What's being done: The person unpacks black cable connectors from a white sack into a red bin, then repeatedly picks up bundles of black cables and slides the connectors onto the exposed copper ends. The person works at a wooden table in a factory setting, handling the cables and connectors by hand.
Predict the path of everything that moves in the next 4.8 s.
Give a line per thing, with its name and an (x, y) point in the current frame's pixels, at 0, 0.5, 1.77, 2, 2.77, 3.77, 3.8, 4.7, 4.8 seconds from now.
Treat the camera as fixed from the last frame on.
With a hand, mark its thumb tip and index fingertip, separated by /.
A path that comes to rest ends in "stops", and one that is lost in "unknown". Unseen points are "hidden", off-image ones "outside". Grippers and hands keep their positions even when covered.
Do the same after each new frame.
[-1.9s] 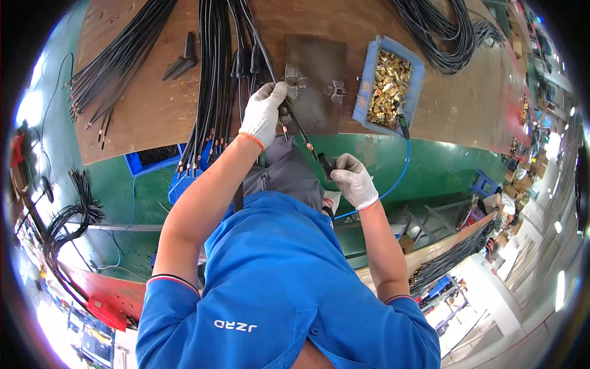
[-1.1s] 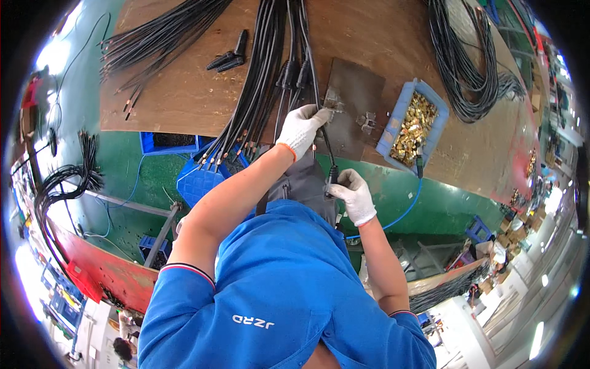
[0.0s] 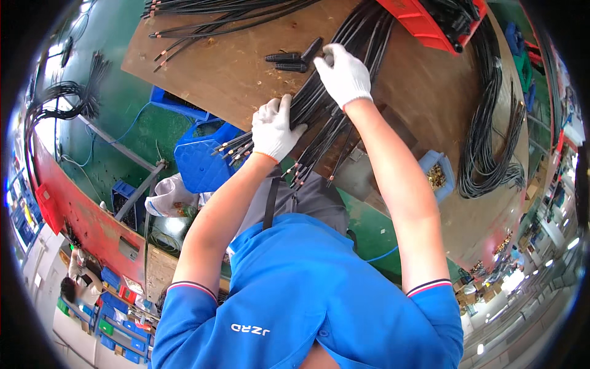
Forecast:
bundle of black cables with copper ends: (309, 94) (312, 105) (312, 74) (314, 75) (325, 81) (327, 97) (329, 96) (325, 80) (325, 82)
bunch of three black connectors: (295, 58) (281, 62) (354, 169) (353, 173) (332, 178) (301, 191) (302, 189) (353, 103) (346, 120)
left hand: (302, 128)/(289, 96) (305, 128)/(291, 97) (289, 118)/(280, 92) (298, 120)/(285, 99) (306, 122)/(303, 118) (320, 132)/(317, 126) (320, 132)/(317, 127) (304, 116)/(300, 117) (304, 116)/(304, 116)
right hand: (318, 58)/(328, 53) (293, 67)/(287, 47) (340, 164)/(344, 161) (338, 167)/(343, 165) (316, 174)/(319, 168) (287, 191)/(287, 183) (289, 187)/(289, 180) (348, 93)/(349, 95) (339, 110)/(337, 110)

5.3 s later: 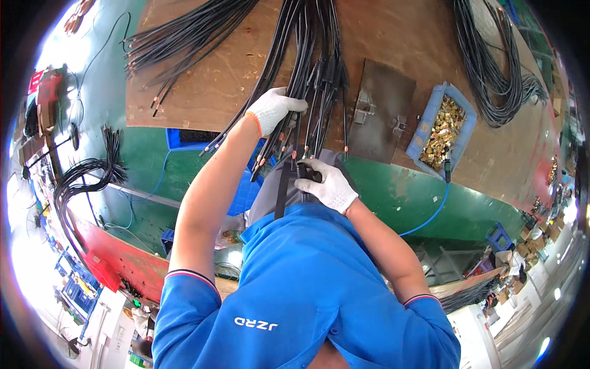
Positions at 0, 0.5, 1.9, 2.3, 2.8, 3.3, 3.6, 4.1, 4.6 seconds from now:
bundle of black cables with copper ends: (299, 72) (301, 72) (299, 72) (303, 70) (303, 72) (295, 60) stops
bunch of three black connectors: (307, 173) (309, 177) (319, 155) (312, 162) (314, 153) (315, 68) hidden hidden hidden
left hand: (305, 105)/(301, 105) (307, 106)/(305, 104) (307, 98)/(304, 102) (311, 100)/(311, 101) (312, 102)/(309, 102) (290, 97)/(284, 101) (287, 103)/(277, 106) (283, 107)/(278, 106) (284, 109)/(278, 107)
right hand: (298, 183)/(302, 164) (299, 190)/(300, 172) (312, 161)/(310, 149) (308, 171)/(309, 153) (305, 161)/(305, 150) (305, 75)/(320, 66) (339, 33)/(347, 27) outside outside

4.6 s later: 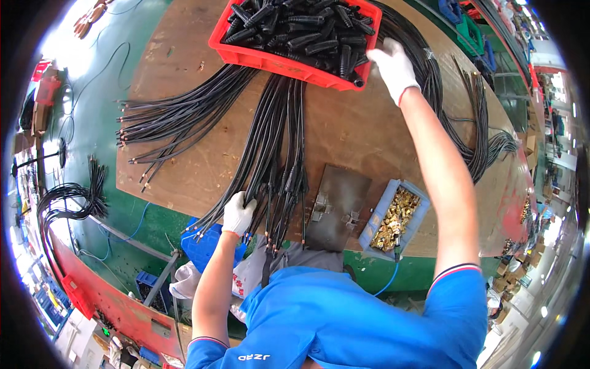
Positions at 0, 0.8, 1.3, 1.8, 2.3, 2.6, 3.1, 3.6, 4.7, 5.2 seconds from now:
bundle of black cables with copper ends: (265, 159) (268, 158) (266, 158) (265, 157) (265, 156) (266, 157) (265, 174) (269, 182) (277, 183) (275, 177)
handful of black connectors: hidden (336, 41) (350, 43) (335, 27) (325, 22) (348, 28) (291, 229) (292, 254) (291, 255) (295, 206)
left hand: (253, 201)/(249, 198) (257, 199)/(251, 197) (257, 197)/(250, 197) (256, 197)/(249, 196) (257, 197)/(251, 197) (257, 198)/(249, 195) (254, 204)/(257, 207) (269, 207)/(270, 208) (285, 215)/(283, 211) (274, 205)/(273, 214)
right hand: (367, 51)/(374, 42) (314, 52)/(350, 38) (338, 52)/(355, 39) (327, 35)/(338, 22) (320, 36)/(331, 25) (332, 35)/(347, 24) (282, 237)/(287, 219) (284, 262)/(288, 244) (281, 258)/(287, 246) (282, 211)/(290, 202)

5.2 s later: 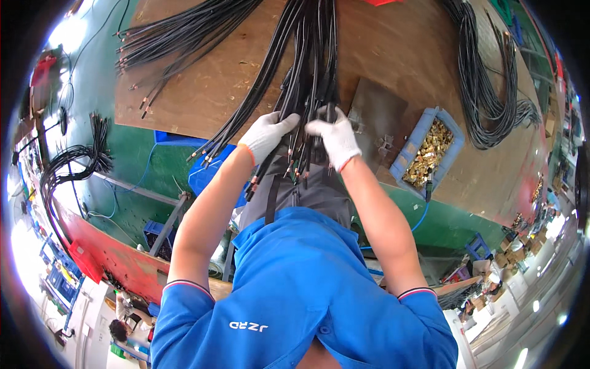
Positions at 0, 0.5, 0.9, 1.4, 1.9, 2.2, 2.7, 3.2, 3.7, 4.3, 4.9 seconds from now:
bundle of black cables with copper ends: (302, 85) (301, 80) (300, 81) (298, 84) (299, 89) (301, 88) (303, 86) (295, 76) (304, 85) (309, 95) (310, 94)
handful of black connectors: (324, 120) (322, 107) (320, 109) (318, 176) (317, 207) (320, 212) (318, 168) (324, 91) (335, 156) (332, 203) (328, 188)
left hand: (300, 117)/(297, 129) (305, 119)/(306, 125) (298, 118)/(299, 122) (299, 119)/(298, 121) (307, 117)/(306, 120) (307, 117)/(307, 117) (311, 121)/(305, 124) (284, 114)/(285, 121) (310, 121)/(308, 126) (321, 116)/(320, 122) (324, 119)/(321, 120)
right hand: (309, 125)/(318, 116) (314, 104)/(324, 92) (308, 119)/(316, 107) (308, 187)/(314, 165) (309, 222)/(311, 201) (313, 223)/(313, 201) (305, 176)/(311, 159) (314, 87)/(319, 82) (318, 168)/(325, 145) (319, 216)/(327, 189) (312, 196)/(325, 177)

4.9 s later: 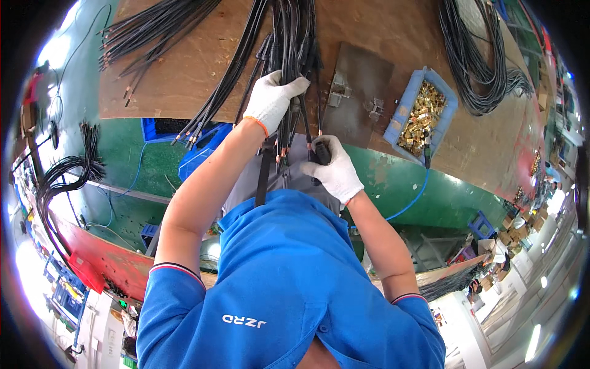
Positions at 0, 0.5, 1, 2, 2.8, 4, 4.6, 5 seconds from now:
bundle of black cables with copper ends: (290, 57) (282, 52) (281, 50) (290, 63) (287, 62) (290, 60) (287, 58) (288, 55)
handful of black connectors: (319, 155) (312, 79) (323, 73) (333, 170) (317, 92) (334, 170) (305, 84) hidden
left hand: (307, 81)/(305, 83) (291, 77)/(290, 85) (281, 85)/(285, 87) (313, 94)/(313, 95) (298, 88)/(297, 96) (314, 84)/(318, 85) (296, 94)/(304, 97) (294, 113)/(286, 109)
right hand: (302, 164)/(314, 144) (293, 86)/(306, 75) (314, 73)/(317, 64) (325, 180)/(324, 164) (307, 94)/(311, 90) (327, 177)/(331, 161) (297, 92)/(299, 86) (305, 68)/(310, 70)

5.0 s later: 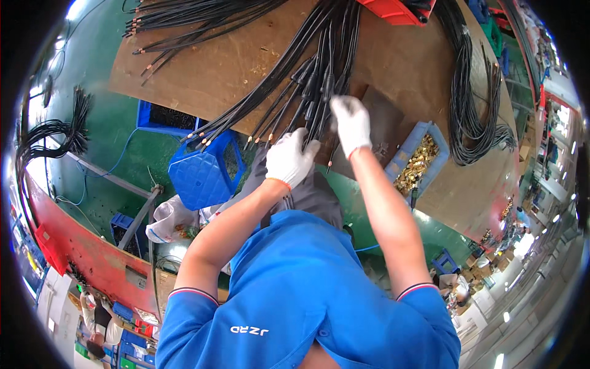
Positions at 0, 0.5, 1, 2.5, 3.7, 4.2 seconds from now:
bundle of black cables with copper ends: (321, 85) (318, 81) (316, 77) (309, 71) (307, 64) (323, 83)
handful of black connectors: hidden hidden hidden outside outside (353, 140)
left hand: (314, 141)/(305, 135) (296, 126)/(298, 122) (306, 125)/(303, 118) (272, 119)/(266, 115) (273, 118)/(275, 113) (312, 126)/(313, 125)
right hand: (332, 101)/(333, 103) (299, 134)/(306, 138) (298, 135)/(300, 139) outside outside (344, 147)/(348, 131)

